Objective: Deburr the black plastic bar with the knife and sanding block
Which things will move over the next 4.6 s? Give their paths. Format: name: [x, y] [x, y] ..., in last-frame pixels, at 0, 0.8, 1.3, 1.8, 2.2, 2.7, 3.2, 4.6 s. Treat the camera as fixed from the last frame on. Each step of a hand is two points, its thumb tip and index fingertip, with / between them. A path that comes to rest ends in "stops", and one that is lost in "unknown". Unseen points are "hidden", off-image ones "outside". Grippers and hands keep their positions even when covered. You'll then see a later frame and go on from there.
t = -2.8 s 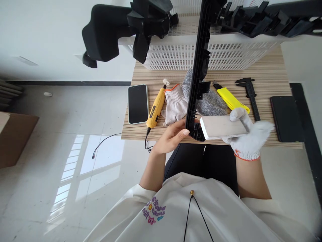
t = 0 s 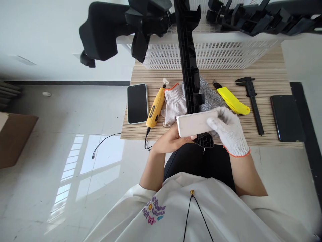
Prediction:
white and grey sanding block: [198, 124] [197, 124] [196, 124] [200, 120] [201, 116] [196, 123] [195, 122] [201, 116]
right hand: [208, 113]/[215, 115] [207, 112]/[213, 114] [203, 118]/[209, 115] [206, 115]/[210, 113] [205, 114]/[211, 115] [206, 114]/[211, 116] [202, 117]/[207, 117] [210, 110]/[213, 117]

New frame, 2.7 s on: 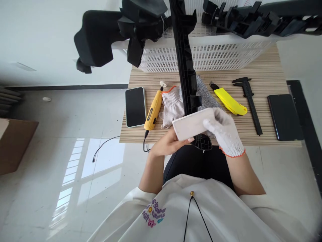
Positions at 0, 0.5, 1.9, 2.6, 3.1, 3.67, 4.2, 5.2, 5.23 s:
white and grey sanding block: [194, 124] [193, 124] [199, 117] [188, 125] [189, 126] [193, 121] [198, 118] [193, 122] [194, 121]
right hand: [203, 116]/[208, 117] [199, 119]/[205, 119] [207, 112]/[211, 119] [203, 118]/[208, 122] [201, 121]/[207, 124] [203, 115]/[206, 119] [203, 118]/[209, 122] [201, 122]/[203, 123] [204, 119]/[205, 122]

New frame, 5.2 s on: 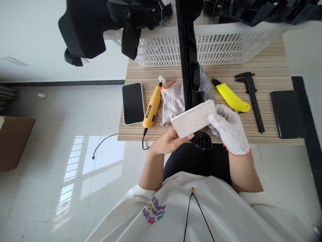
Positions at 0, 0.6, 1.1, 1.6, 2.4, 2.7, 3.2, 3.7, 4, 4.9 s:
white and grey sanding block: [194, 119] [193, 122] [193, 122] [192, 125] [197, 123] [200, 122] [186, 128] [196, 126] [190, 127] [185, 129]
left hand: [193, 139]/[198, 135] [194, 136]/[201, 135] [193, 136]/[191, 138] [194, 141]/[198, 129] [196, 143]/[199, 131] [195, 142]/[199, 129] [195, 144]/[196, 127] [195, 146]/[199, 130] [194, 145]/[198, 130] [193, 144]/[197, 133]
right hand: [204, 117]/[205, 120] [209, 120]/[203, 114] [204, 121]/[206, 115] [203, 119]/[207, 103] [207, 116]/[210, 103] [209, 115]/[211, 105] [199, 120]/[202, 106] [207, 116]/[210, 106] [203, 118]/[204, 105] [193, 127]/[198, 110]

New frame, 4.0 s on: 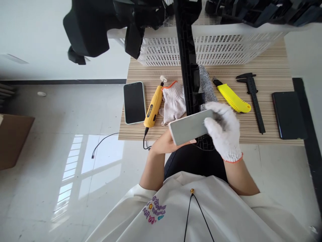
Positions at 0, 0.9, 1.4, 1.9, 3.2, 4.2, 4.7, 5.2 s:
white and grey sanding block: [192, 126] [186, 129] [199, 123] [195, 125] [196, 124] [207, 126] [210, 111] [205, 108]
left hand: [196, 145]/[199, 130] [194, 143]/[198, 132] [197, 144]/[201, 128] [197, 144]/[201, 128] [196, 143]/[199, 130] [197, 141]/[204, 128] [195, 140]/[205, 126] [196, 138]/[205, 126]
right hand: [204, 118]/[206, 105] [195, 127]/[200, 109] [203, 119]/[208, 105] [203, 118]/[209, 106] [204, 116]/[211, 106] [214, 129]/[213, 124] [216, 119]/[228, 115] [211, 112]/[223, 111]

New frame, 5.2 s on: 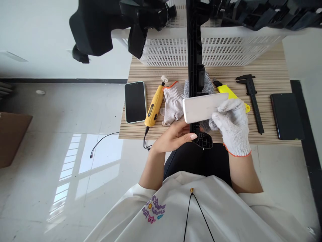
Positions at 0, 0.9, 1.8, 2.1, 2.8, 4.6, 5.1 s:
long black plastic bar: [195, 69] [190, 70] [187, 72] [187, 72] [190, 70] [196, 71] [198, 71]
white and grey sanding block: [206, 108] [211, 104] [208, 107] [206, 110] [216, 103] [208, 107] [213, 106]
left hand: [196, 137]/[205, 126] [195, 132]/[202, 124] [195, 131]/[199, 124] [195, 131]/[199, 121] [194, 132]/[193, 101] stops
right hand: [211, 112]/[223, 110] [216, 109]/[227, 112] [212, 113]/[222, 112] [212, 115]/[221, 114] [218, 113]/[224, 109] [217, 111]/[223, 111] [221, 109]/[226, 110]

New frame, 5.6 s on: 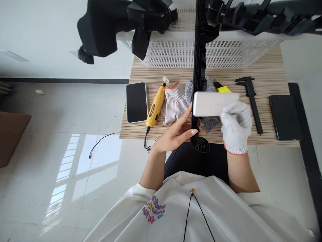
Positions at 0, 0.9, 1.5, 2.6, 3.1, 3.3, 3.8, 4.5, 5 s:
white and grey sanding block: [216, 104] [220, 100] [224, 97] [225, 93] [216, 106] [207, 112] [204, 115] [219, 105] [227, 99]
left hand: [195, 134]/[192, 102] [194, 134]/[193, 102] [194, 133]/[193, 102] [195, 135]/[193, 102] [195, 134]/[200, 109] [196, 133]/[203, 123] [196, 133]/[200, 107] [195, 135]/[196, 104] [195, 135]/[196, 105]
right hand: [219, 110]/[223, 110] [224, 109]/[230, 109] [225, 109]/[229, 109] [221, 108]/[230, 97] [227, 106]/[228, 107] [216, 108]/[213, 110] [223, 101]/[218, 102] [232, 97]/[233, 102] [241, 101]/[241, 104]

